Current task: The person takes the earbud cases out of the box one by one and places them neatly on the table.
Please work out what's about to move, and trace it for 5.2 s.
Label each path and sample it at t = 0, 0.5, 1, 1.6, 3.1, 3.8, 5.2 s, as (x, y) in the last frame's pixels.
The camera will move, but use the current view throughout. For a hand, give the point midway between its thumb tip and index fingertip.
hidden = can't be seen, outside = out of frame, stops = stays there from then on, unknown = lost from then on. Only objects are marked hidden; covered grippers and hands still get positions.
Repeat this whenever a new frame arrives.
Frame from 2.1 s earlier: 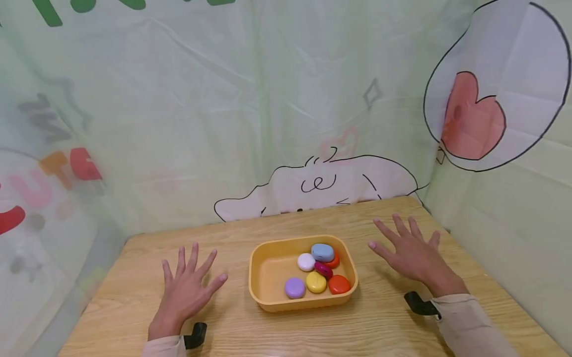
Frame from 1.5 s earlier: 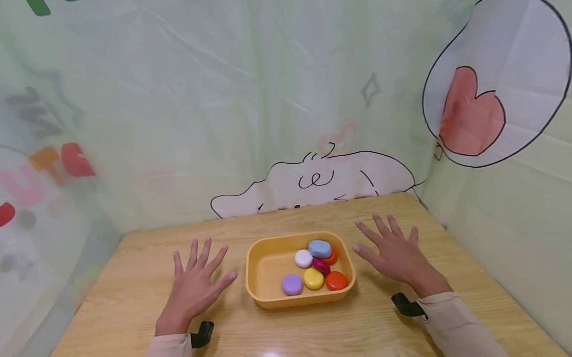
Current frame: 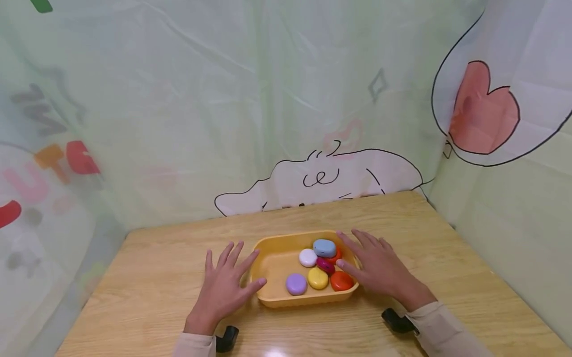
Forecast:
left hand: (276, 265) (281, 266) (284, 264) (292, 255) (311, 259) (312, 277) (311, 272)

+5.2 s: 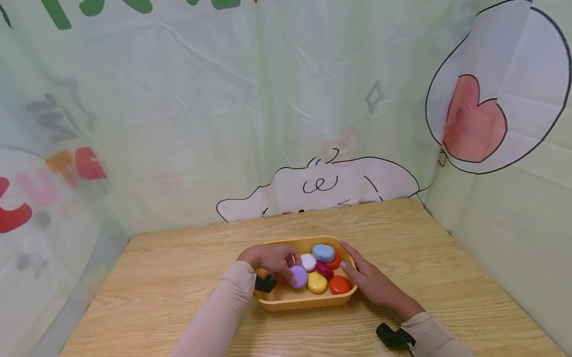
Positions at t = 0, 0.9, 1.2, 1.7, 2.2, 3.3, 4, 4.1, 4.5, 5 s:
lavender round earbud case: (298, 277) (295, 263) (290, 258) (285, 257) (274, 253) (242, 254) (223, 264) (220, 264) (213, 268) (211, 272)
left hand: (310, 275) (311, 265) (306, 259) (301, 257) (290, 253) (259, 253) (239, 261) (237, 262) (229, 266) (225, 269)

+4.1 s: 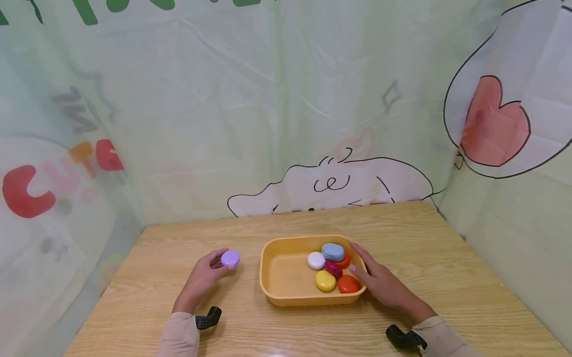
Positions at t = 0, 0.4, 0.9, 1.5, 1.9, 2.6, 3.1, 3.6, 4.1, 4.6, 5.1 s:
lavender round earbud case: (231, 259) (224, 262) (221, 266) stops
left hand: (246, 257) (238, 260) (234, 264) (232, 262) (231, 250) (265, 241) (287, 236) (308, 239) (324, 257) (337, 273) (336, 279)

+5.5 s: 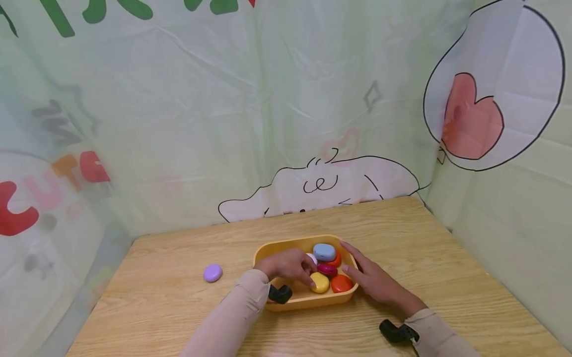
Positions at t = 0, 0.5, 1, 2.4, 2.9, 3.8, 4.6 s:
yellow round earbud case: (319, 283) (319, 283) (312, 277) (296, 262) (286, 255) (246, 251) (228, 254)
left hand: (329, 281) (330, 281) (324, 275) (311, 257) (300, 251) (258, 249) (244, 251)

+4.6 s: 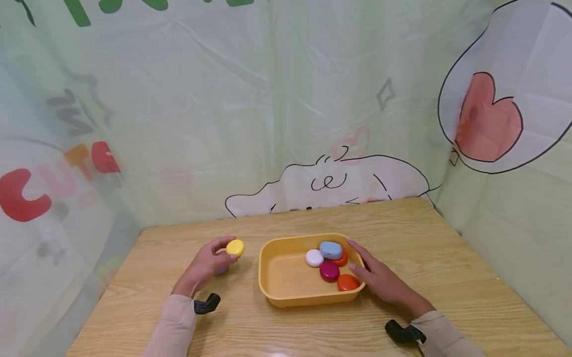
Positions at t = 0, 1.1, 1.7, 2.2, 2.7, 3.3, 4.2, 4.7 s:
yellow round earbud case: (235, 249) (236, 260) stops
left hand: (250, 246) (252, 258) (250, 256) (248, 240) (269, 230) (296, 227) (325, 239) (327, 248)

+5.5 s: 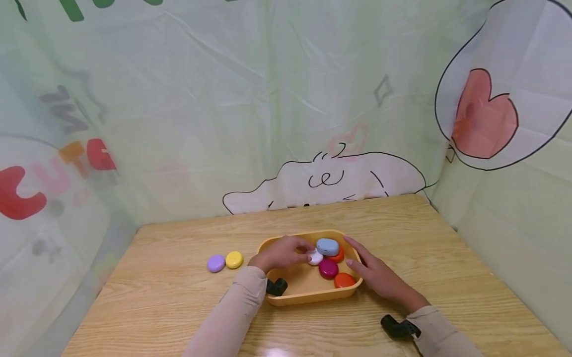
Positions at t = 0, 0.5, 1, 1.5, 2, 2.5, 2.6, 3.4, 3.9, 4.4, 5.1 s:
white round earbud case: (315, 257) (311, 260) (311, 262) (308, 265) (304, 262) (294, 253) (292, 251) (279, 247) (260, 249) (234, 256) (213, 275)
left hand: (326, 255) (322, 257) (325, 262) (324, 266) (319, 262) (309, 255) (307, 254) (295, 247) (276, 248) (250, 255) (230, 271)

